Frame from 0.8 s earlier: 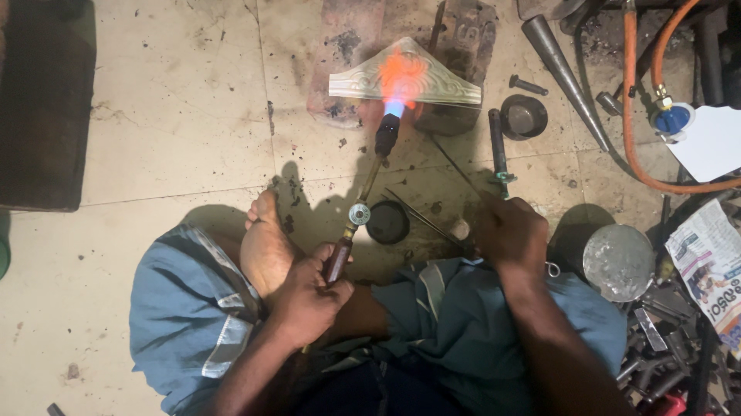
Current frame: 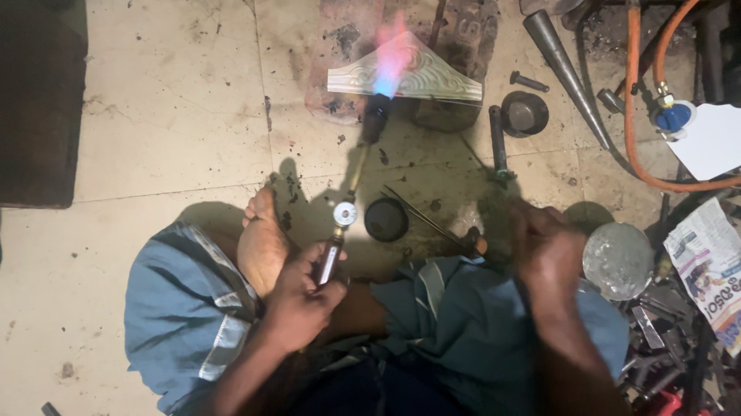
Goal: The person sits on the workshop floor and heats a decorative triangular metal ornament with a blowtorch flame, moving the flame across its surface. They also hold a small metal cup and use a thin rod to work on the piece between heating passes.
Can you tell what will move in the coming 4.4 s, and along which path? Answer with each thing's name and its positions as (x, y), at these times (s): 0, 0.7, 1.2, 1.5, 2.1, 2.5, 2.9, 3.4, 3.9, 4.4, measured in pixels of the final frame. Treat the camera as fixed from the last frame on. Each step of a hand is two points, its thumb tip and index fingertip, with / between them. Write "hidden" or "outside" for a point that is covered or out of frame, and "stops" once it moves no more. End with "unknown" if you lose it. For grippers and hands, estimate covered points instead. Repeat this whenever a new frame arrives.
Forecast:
gas blowtorch: (347, 206) (352, 207) (352, 207) (352, 206) (353, 206) (354, 206) (353, 205) (355, 207) (362, 212) (361, 212)
thin metal rod: (489, 173) (524, 163) (531, 160) (531, 157) (533, 149) (533, 142) (535, 146) (507, 164) (520, 160) (520, 161)
right hand: (519, 213)/(517, 204) (573, 224)/(570, 208) (567, 221)/(567, 200) (572, 211)/(571, 194) (573, 197)/(576, 184) (574, 192)/(578, 177) (575, 198)/(581, 184) (534, 217)/(532, 201) (552, 223)/(552, 205) (553, 221)/(552, 205)

